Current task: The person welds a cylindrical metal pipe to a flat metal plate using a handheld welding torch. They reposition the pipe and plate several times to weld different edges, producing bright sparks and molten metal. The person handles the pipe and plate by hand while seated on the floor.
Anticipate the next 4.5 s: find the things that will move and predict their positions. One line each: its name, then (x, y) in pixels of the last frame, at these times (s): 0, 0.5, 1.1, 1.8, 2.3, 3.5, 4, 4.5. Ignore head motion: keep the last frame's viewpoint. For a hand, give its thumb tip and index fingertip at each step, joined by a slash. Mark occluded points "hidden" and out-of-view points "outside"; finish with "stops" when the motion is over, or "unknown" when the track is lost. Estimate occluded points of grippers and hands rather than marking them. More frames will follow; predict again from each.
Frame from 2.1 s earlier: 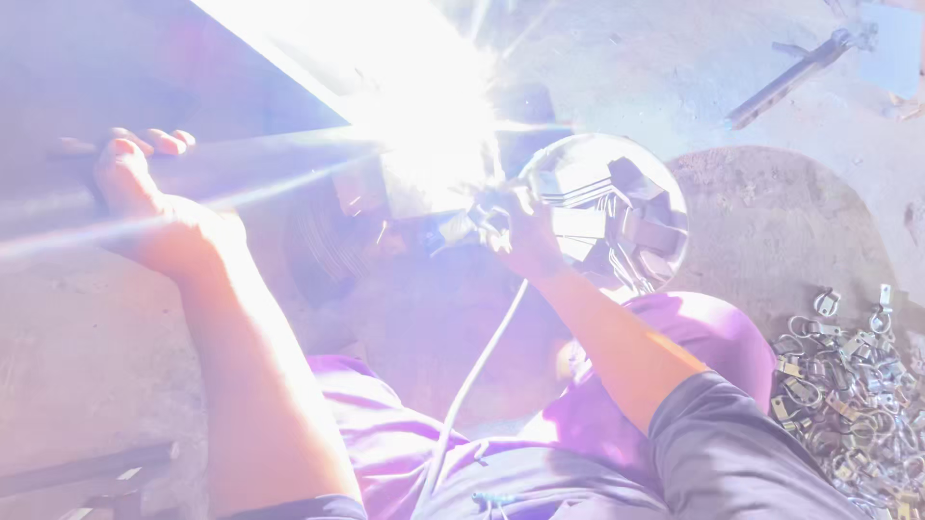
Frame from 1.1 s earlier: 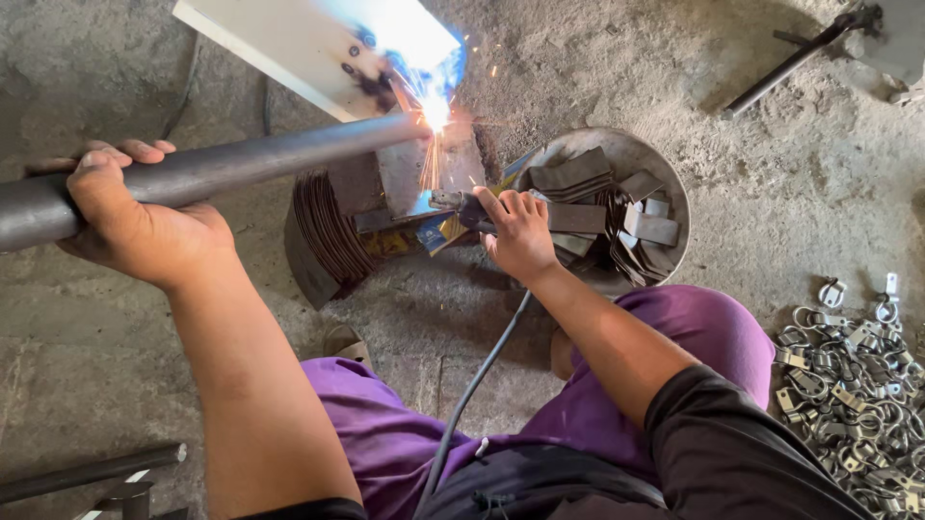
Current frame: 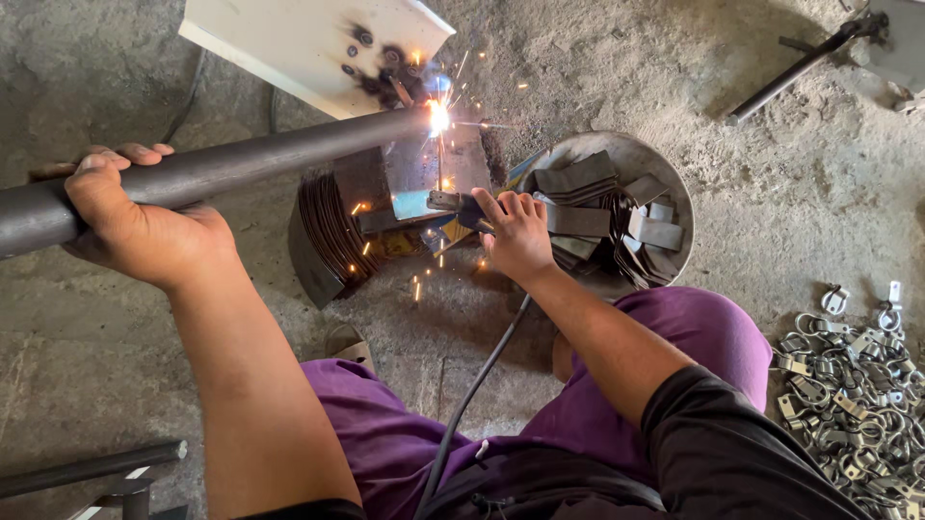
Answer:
dark metal pipe: (217, 170) (211, 175) (218, 167) (496, 302) (505, 306) (495, 305) stops
cream flat metal plate: (315, 46) (310, 45) (316, 41) (595, 198) (603, 201) (584, 185) (586, 187) (592, 178)
black welding electrode holder: (471, 211) (468, 210) (506, 184) (541, 163) (532, 171) (514, 162) (537, 151) (524, 161)
left hand: (100, 164)/(94, 175) (97, 169)/(100, 178) (128, 158)/(107, 165) (506, 386)/(527, 366) (523, 412)/(531, 393) (517, 398)/(526, 381) stops
right hand: (486, 237)/(476, 189) (483, 236)/(473, 188) (480, 210)/(528, 153) (520, 213)/(561, 148) (523, 215)/(538, 148) (513, 208)/(527, 144) (525, 188)/(554, 141) (515, 204)/(537, 144)

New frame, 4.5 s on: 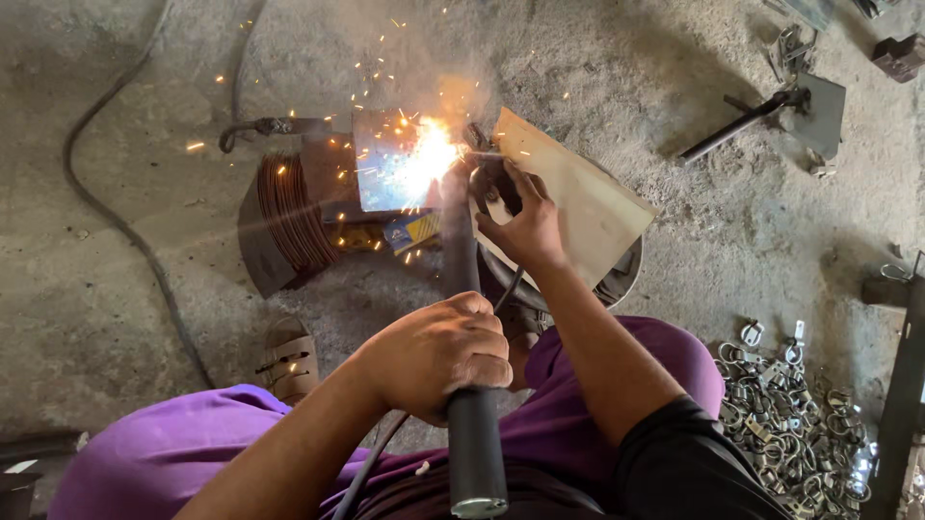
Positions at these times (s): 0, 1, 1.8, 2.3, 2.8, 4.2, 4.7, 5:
dark metal pipe: (464, 311) (457, 305) (445, 304) (436, 303) (419, 300) (403, 287) (396, 284) (393, 281)
cream flat metal plate: (575, 205) (573, 198) (572, 191) (571, 184) (576, 171) (568, 159) (567, 156) (567, 152)
left hand: (473, 410)/(492, 390) (464, 397)/(488, 363) (457, 386)/(470, 354) (459, 387)/(462, 359) (452, 362)/(440, 343) (430, 331)/(423, 320) (426, 323)/(417, 317) (424, 323)/(413, 316)

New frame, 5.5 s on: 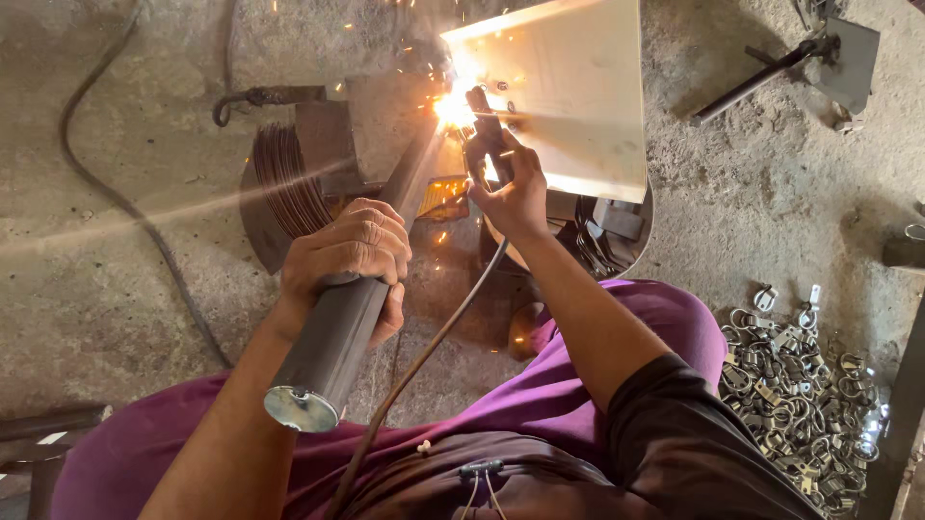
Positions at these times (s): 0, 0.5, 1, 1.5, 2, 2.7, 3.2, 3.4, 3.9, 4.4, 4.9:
dark metal pipe: (371, 246) (376, 248) (378, 249) (227, 169) (184, 152) stops
cream flat metal plate: (558, 98) (562, 98) (573, 88) (480, 15) (476, 25) (458, 21) (446, 24) (445, 23) (447, 14) stops
black welding electrode holder: (487, 137) (491, 129) (477, 153) (474, 158) (476, 149) (478, 140) stops
left hand: (407, 287)/(391, 282) (413, 286)/(398, 278) (415, 278)/(395, 275) (301, 148)/(245, 123) (284, 127)/(248, 114) (264, 130)/(243, 118) (262, 132)/(229, 119) stops
right hand: (473, 187)/(505, 132) (472, 170)/(508, 130) (466, 195)/(496, 144) (461, 196)/(496, 150) (456, 177)/(485, 133) (459, 176)/(486, 128) (449, 178)/(486, 135) (448, 177)/(488, 131) stops

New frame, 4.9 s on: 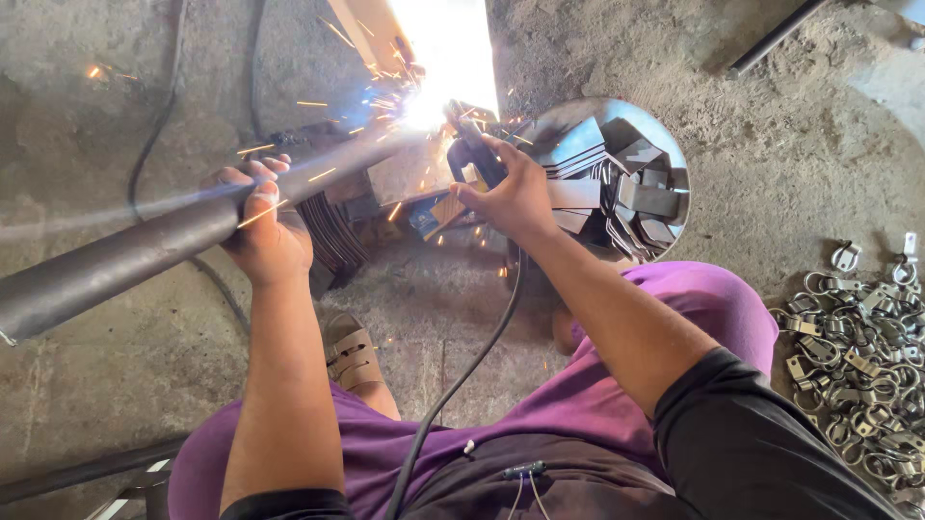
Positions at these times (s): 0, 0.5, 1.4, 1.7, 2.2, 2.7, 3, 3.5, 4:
dark metal pipe: (210, 221) (208, 219) (402, 251) (543, 255) (560, 264) stops
cream flat metal plate: (422, 40) (421, 40) (408, 33) (481, 14) (560, 53) (549, 41) (556, 37) (549, 28) (561, 27)
black welding electrode holder: (474, 150) (470, 147) (522, 112) (507, 108) (513, 107) (518, 100) (522, 104) (525, 99) (525, 84)
left hand: (268, 188)/(240, 183) (266, 187)/(239, 179) (443, 243)/(431, 215) (555, 295)/(568, 248) (577, 298)/(589, 282) (558, 306)/(585, 275) (573, 293)/(590, 271) (572, 294)/(594, 268) (583, 289)/(589, 274)
right hand: (453, 190)/(485, 134) (455, 189)/(482, 133) (523, 130)/(520, 87) (523, 168)/(528, 92) (521, 161)/(528, 94) (524, 151)/(532, 92) (517, 153)/(525, 81) (519, 156)/(519, 90) (532, 140)/(541, 75)

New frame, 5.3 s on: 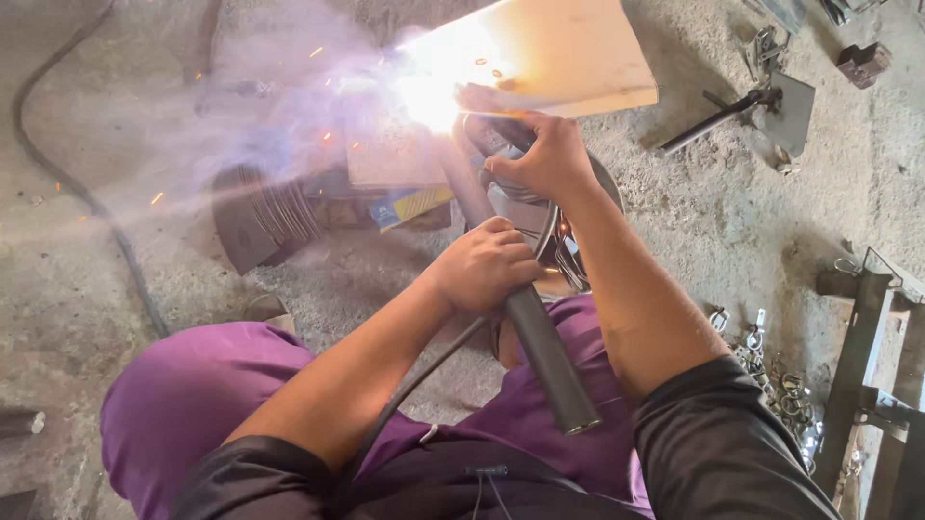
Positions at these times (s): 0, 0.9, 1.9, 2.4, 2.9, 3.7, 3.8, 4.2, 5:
dark metal pipe: (506, 274) (500, 266) (237, 21) (214, 17) (194, 17) (208, 23) stops
cream flat metal plate: (538, 58) (531, 52) (440, 32) (386, 14) (374, 15) (381, 24) (378, 26) stops
black welding electrode holder: (499, 124) (489, 121) (484, 168) (456, 167) (457, 175) (457, 175) (458, 174) (452, 164) (449, 159)
left hand: (504, 307)/(527, 280) (511, 294)/(526, 270) (297, 31)/outside outside outside outside outside outside outside
right hand: (494, 167)/(507, 117) (490, 165)/(505, 116) (475, 213)/(498, 164) (450, 220)/(475, 162) (453, 222)/(472, 162) (445, 215)/(473, 157) (444, 216)/(473, 158) (445, 217)/(469, 160) (443, 213)/(466, 155)

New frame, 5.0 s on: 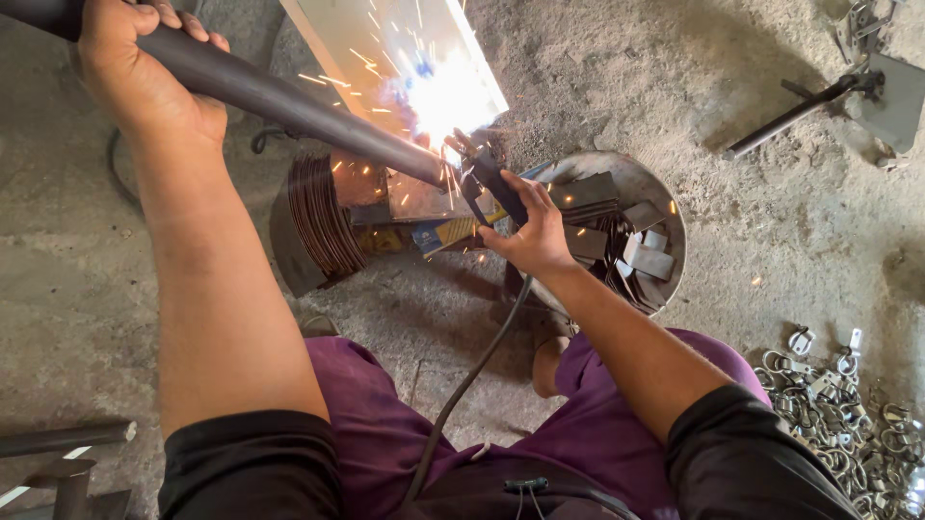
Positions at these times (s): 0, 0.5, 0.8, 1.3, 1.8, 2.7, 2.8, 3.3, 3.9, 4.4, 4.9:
dark metal pipe: (246, 90) (239, 82) (247, 86) (234, 87) (231, 85) (213, 74) (207, 71) (607, 171) (543, 189) (476, 207) (440, 211)
cream flat metal plate: (397, 65) (396, 61) (392, 64) (382, 59) (380, 57) (378, 42) (372, 47) (511, 83) (486, 259) (516, 240) (511, 225)
black welding electrode holder: (487, 176) (495, 191) (487, 180) (489, 182) (486, 183) (489, 191) (491, 174) (559, 207) (492, 177) (449, 157) (428, 166)
left hand: (135, 7)/(136, 22) outside/(133, 4) outside/(130, 16) (130, 6)/(128, 15) (125, 6)/(121, 12) (114, 4)/(101, 7) outside (529, 206)/(552, 175) (488, 186)/(526, 188) (459, 217)/(507, 189) (454, 220)/(477, 194)
right hand: (484, 231)/(505, 171) (486, 229)/(508, 170) (483, 230)/(500, 171) (489, 230)/(500, 172) (489, 232)/(497, 172) (487, 219)/(502, 162) (487, 211)/(507, 155) (518, 208)/(541, 165) (513, 184)/(520, 163) (445, 179)/(461, 168) (414, 182)/(437, 162)

